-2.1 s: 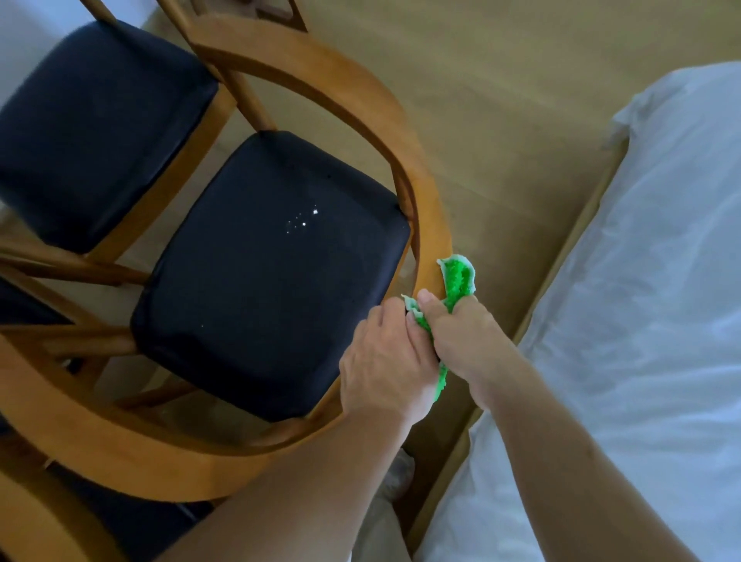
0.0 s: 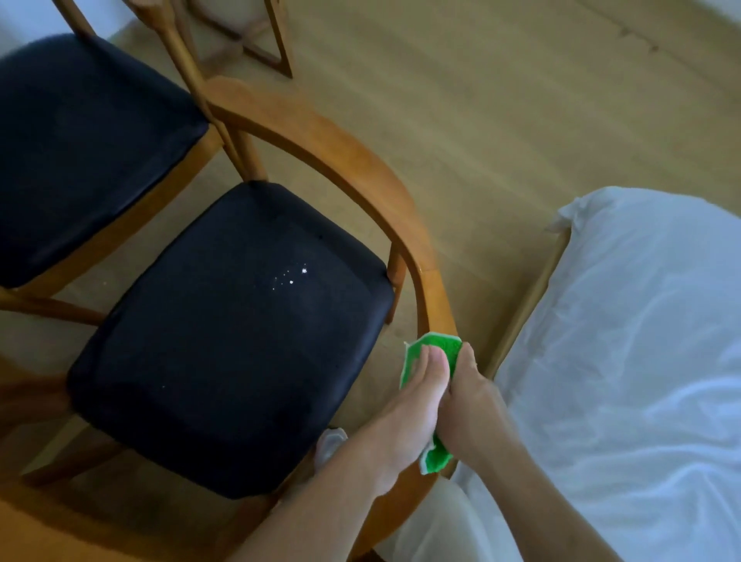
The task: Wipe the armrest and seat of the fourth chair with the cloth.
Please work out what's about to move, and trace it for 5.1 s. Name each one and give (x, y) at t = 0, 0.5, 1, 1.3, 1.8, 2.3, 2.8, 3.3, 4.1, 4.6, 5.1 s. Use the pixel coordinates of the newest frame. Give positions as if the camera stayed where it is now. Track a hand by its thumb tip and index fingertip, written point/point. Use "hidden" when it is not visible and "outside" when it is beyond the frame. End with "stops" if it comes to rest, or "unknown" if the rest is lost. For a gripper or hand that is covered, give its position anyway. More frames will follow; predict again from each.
green cloth with white trim: hidden hidden (408, 245) (411, 252) (337, 173) (376, 203) (287, 136) (369, 191) (278, 140) (335, 171) (235, 122)

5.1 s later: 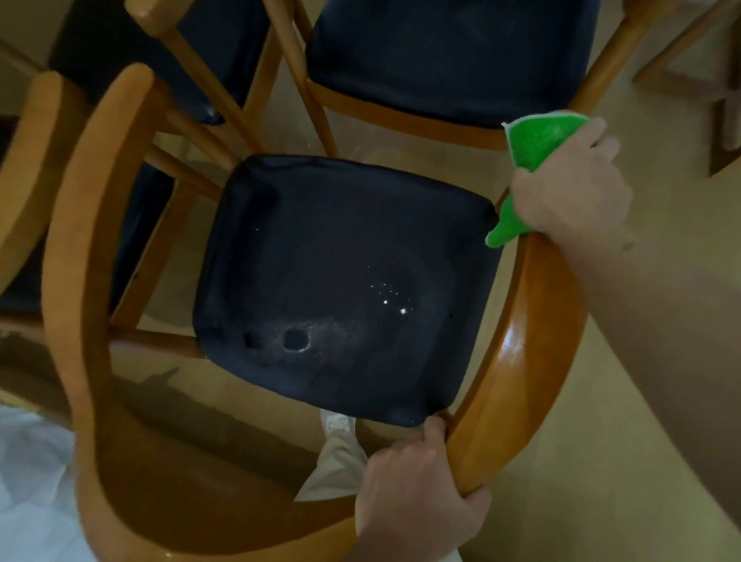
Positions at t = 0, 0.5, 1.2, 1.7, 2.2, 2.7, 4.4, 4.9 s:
green cloth with white trim: (536, 168) (537, 271) (438, 293) (402, 312) (350, 317) (385, 240) hidden (259, 199)
left hand: (495, 486)/(452, 421) (494, 486)/(453, 423) (432, 304)/(430, 292) (310, 329)/(297, 304) (279, 353)/(219, 281) (280, 350)/(218, 283) unknown
right hand: (520, 169)/(604, 116) (481, 274)/(515, 225) (489, 268)/(454, 276) (378, 289)/(416, 275) (316, 315)/(331, 291) (356, 228)/(380, 204) unknown

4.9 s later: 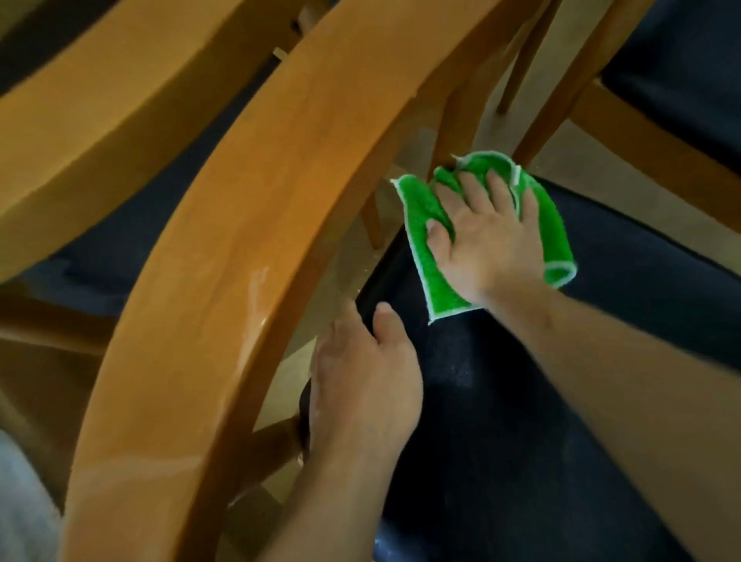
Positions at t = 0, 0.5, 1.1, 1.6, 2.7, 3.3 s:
green cloth with white trim: (480, 234) (461, 469) outside outside (688, 524) (665, 508)
left hand: (378, 298)/(344, 284) (496, 345)/(456, 299) (600, 488)/(579, 405) (601, 521)/(591, 432) (612, 512)/(601, 422) (611, 547)/(665, 442)
right hand: (438, 209)/(446, 173) (416, 495)/(402, 422) outside/(486, 498) outside (658, 495)/(692, 436) (612, 483)/(613, 429)

